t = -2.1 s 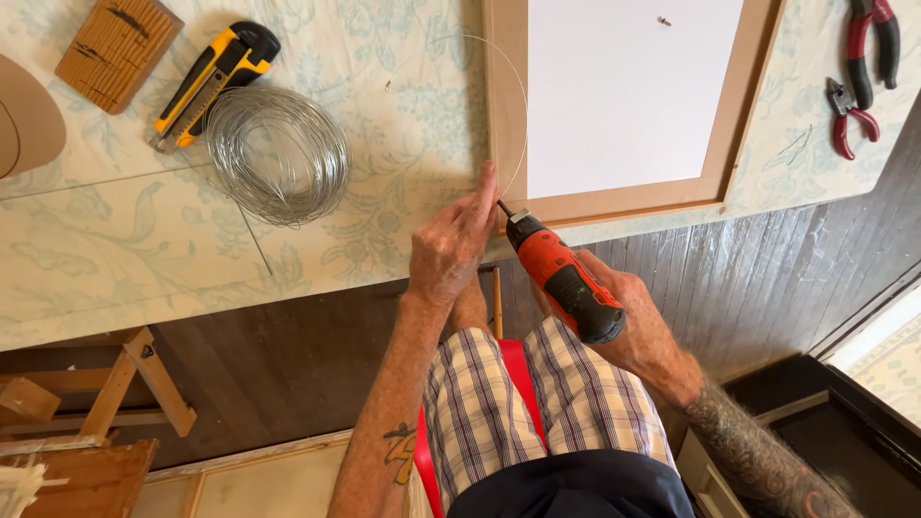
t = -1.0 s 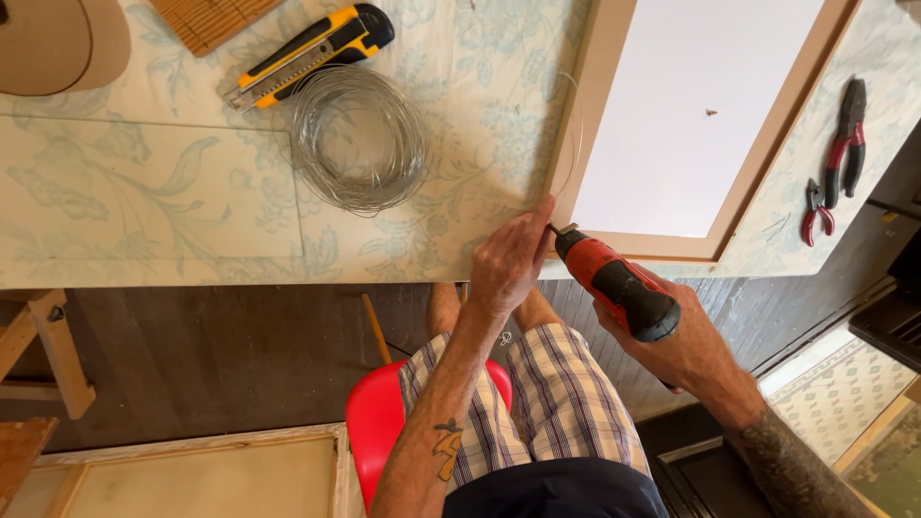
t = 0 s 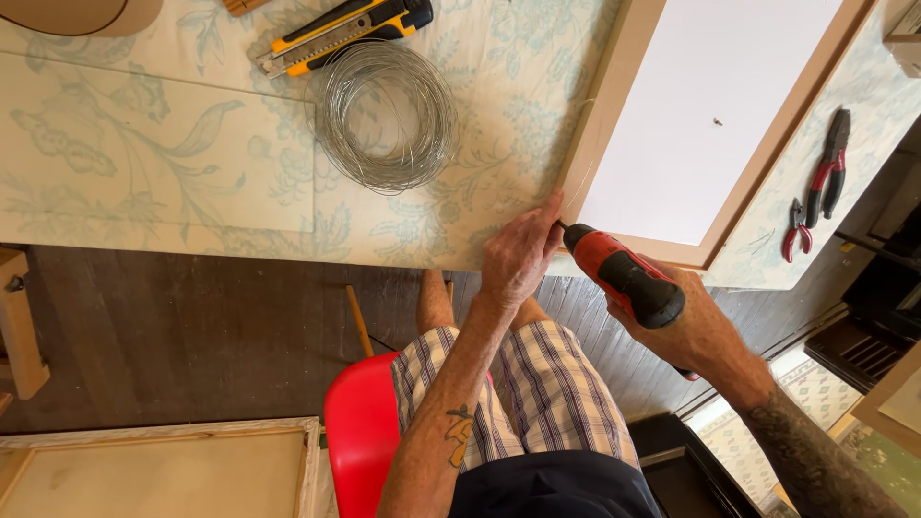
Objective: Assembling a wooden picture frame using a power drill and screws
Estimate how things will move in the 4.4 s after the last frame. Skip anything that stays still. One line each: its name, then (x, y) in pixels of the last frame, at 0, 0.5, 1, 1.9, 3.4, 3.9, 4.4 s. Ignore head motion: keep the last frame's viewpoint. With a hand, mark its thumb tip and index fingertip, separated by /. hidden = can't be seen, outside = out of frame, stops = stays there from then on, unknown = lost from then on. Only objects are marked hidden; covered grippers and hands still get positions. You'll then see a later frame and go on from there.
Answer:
red and black cordless drill: (620, 273) (620, 271) (619, 270) outside (913, 206) stops
short piece of thin wire: (573, 122) (563, 121) (615, 140) (575, 114) (629, 241) (614, 249) (610, 247)
small metal screw: (717, 122) (717, 122) (717, 122) (717, 122) (740, 190) (732, 199) (720, 201)
left hand: (558, 219)/(559, 195) (557, 217)/(556, 194) (558, 219)/(556, 192) (602, 222)/(600, 189) (710, 208)/(710, 197) (697, 224)/(690, 219) (698, 228)/(686, 229)
right hand: (609, 306)/(619, 287) (610, 304)/(616, 281) (610, 302)/(611, 273) (881, 238)/(907, 223) (768, 185)/(767, 172) (755, 202)/(762, 192) (740, 203)/(748, 194)

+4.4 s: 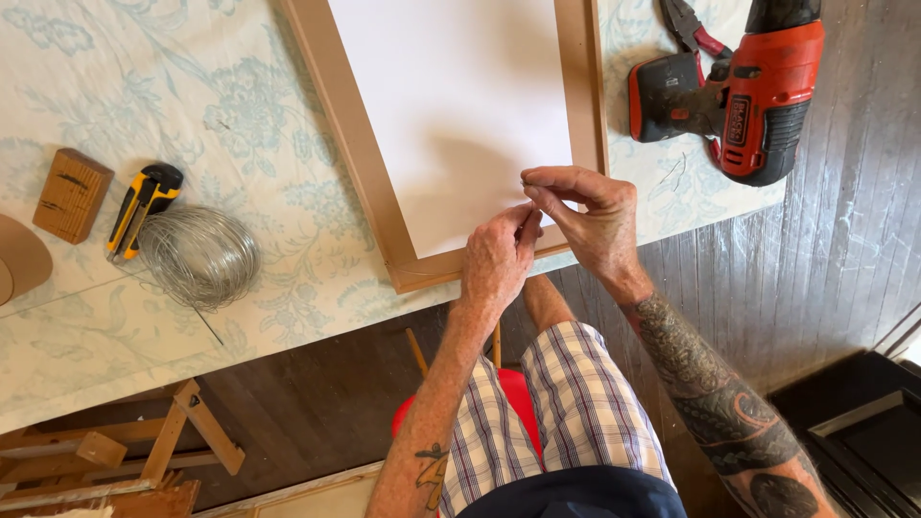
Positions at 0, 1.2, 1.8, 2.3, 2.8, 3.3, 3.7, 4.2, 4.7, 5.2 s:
red and black cordless drill: (763, 89) (763, 89) (763, 89) (763, 89) (763, 89) (760, 87) (772, 245) (685, 271) (682, 269) (686, 251)
short piece of thin wire: (453, 272) (489, 265) (517, 252) (516, 251) (514, 253) (516, 247) (512, 245) (500, 253) stops
small metal screw: (525, 189) (579, 211) (609, 221) (608, 211) (605, 214) (608, 214) (610, 214) (613, 213) stops
left hand: (541, 215)/(543, 216) (576, 229)/(578, 213) (602, 227)/(612, 214) (604, 219)/(611, 203) (605, 216)/(612, 206) (614, 211)/(613, 210) stops
right hand: (528, 189)/(527, 177) (579, 213)/(588, 203) (616, 224)/(621, 222) (618, 211)/(621, 212) (614, 209)/(615, 209) (668, 143)/(737, 88) (713, 266)/(714, 258) (658, 305)/(669, 288) (663, 305)/(672, 287) (683, 296)/(694, 277)

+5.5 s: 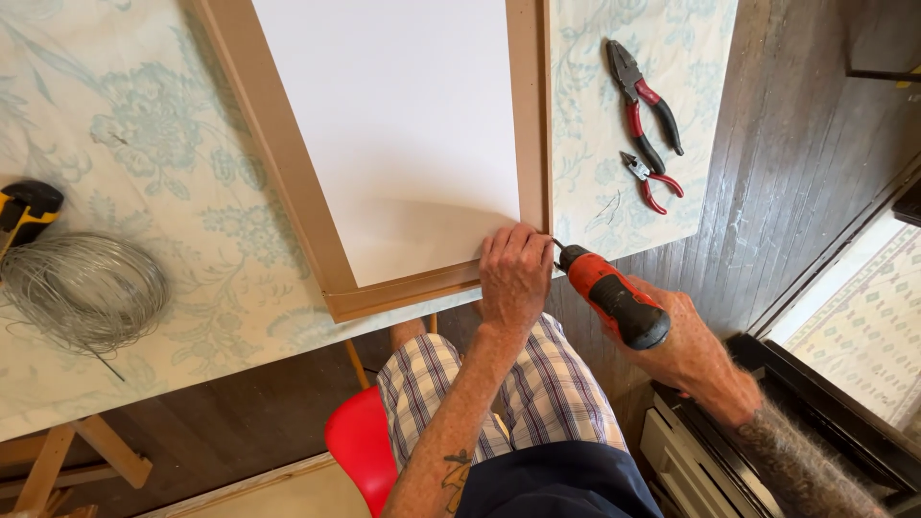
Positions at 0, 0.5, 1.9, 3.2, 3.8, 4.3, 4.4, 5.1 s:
red and black cordless drill: (610, 294) (608, 292) (611, 286) (612, 284) (614, 345) (384, 359) (382, 350) (392, 341)
short piece of thin wire: (437, 275) (437, 275) (437, 273) (435, 275) (417, 285) stops
small metal screw: (553, 239) (552, 238) (548, 237) (547, 236) (533, 249) hidden hidden hidden
left hand: (548, 243)/(546, 246) (546, 242)/(544, 248) (539, 241)/(542, 250) (536, 247)/(538, 253) (496, 276)/(485, 269) (338, 302)/(317, 299) (328, 301)/(312, 298) (325, 295)/(312, 297)
right hand: (609, 330)/(618, 314) (610, 328)/(623, 316) (622, 312)/(626, 310) (635, 306)/(634, 308) (621, 366)/(607, 347) (380, 398)/(391, 384) (379, 390)/(393, 376) (392, 378)/(392, 347)

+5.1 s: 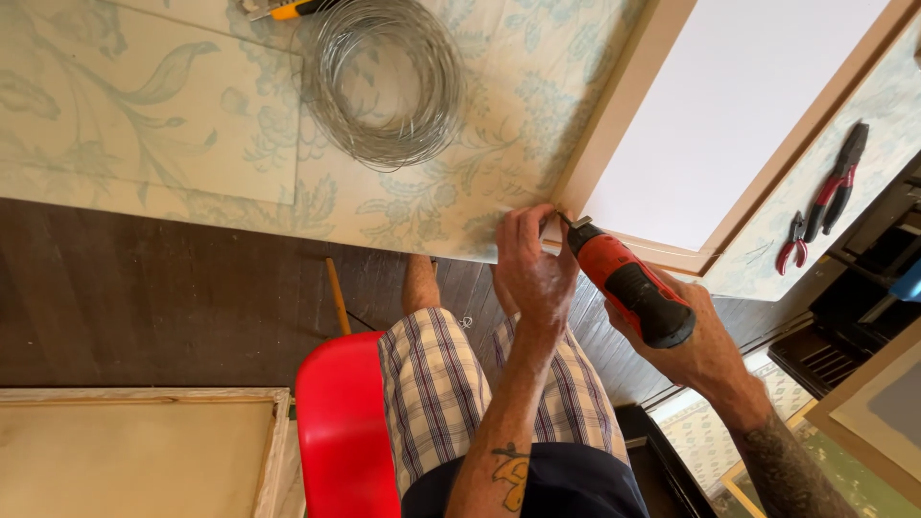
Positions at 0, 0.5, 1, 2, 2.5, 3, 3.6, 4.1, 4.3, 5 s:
red and black cordless drill: (627, 282) (622, 281) (619, 277) (615, 273) (620, 267) (622, 266) (610, 268) (762, 359) (818, 376) outside
left hand: (568, 214)/(553, 210) (563, 212)/(557, 215) (554, 209)/(553, 214) (550, 206)/(550, 211) (551, 205)/(551, 209) (551, 204)/(550, 210) (552, 204)/(550, 209) (533, 201)/(530, 199) (498, 201)/(516, 216) (601, 259)/(623, 241)
right hand: (613, 316)/(619, 288) (611, 313)/(617, 287) (622, 308)/(606, 253) (637, 308)/(630, 293) (643, 305)/(627, 283) (652, 304)/(631, 278) (642, 297)/(635, 284) (707, 371)/(738, 384) (747, 364)/(762, 356) (829, 266)/(897, 222)

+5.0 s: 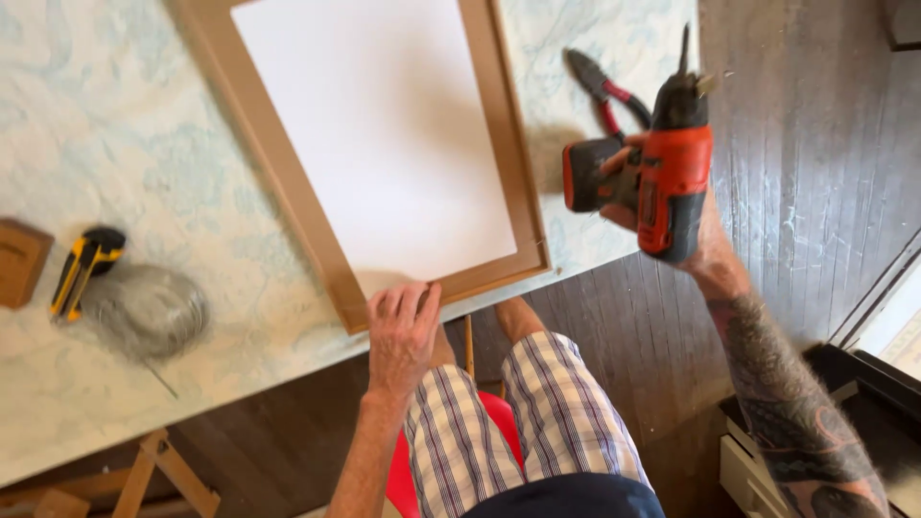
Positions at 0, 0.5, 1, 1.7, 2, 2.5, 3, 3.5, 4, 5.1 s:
red and black cordless drill: (668, 170) (801, 8) outside (764, 3) stops
wooden picture frame: (391, 129) (391, 129) (391, 129) (391, 129) (394, 167) (423, 253) outside outside (428, 256) (408, 361)
left hand: (435, 309)/(436, 287) (493, 307)/(492, 272) (381, 339)/(375, 337) (335, 448)/(341, 431) (353, 358)/(340, 339) (311, 462)/(319, 421) unknown
right hand: (604, 217)/(631, 140) (692, 67)/outside (679, 51)/outside (667, 420)/(664, 407) (549, 287)/(564, 251) (652, 406)/(637, 312) unknown

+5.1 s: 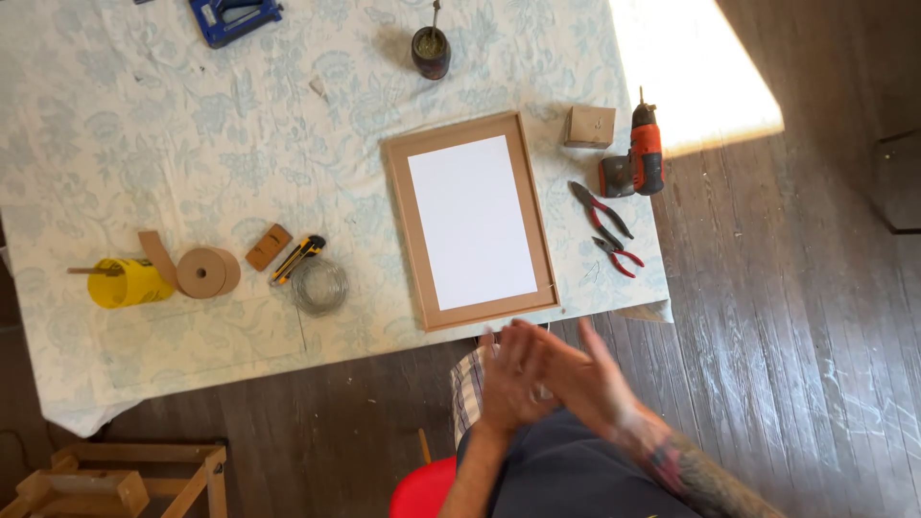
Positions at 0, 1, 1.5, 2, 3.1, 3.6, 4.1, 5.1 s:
wooden picture frame: (472, 223) (470, 220) (471, 153) (445, 121) outside outside outside outside
left hand: (531, 358)/(521, 330) (454, 313)/(421, 313) (363, 212)/(348, 193) (360, 170)/(355, 151) (854, 32)/outside outside unknown
right hand: (580, 347)/(534, 328) (543, 299)/(568, 283) (600, 107)/(590, 94) (545, 105)/(554, 63) outside outside outside outside

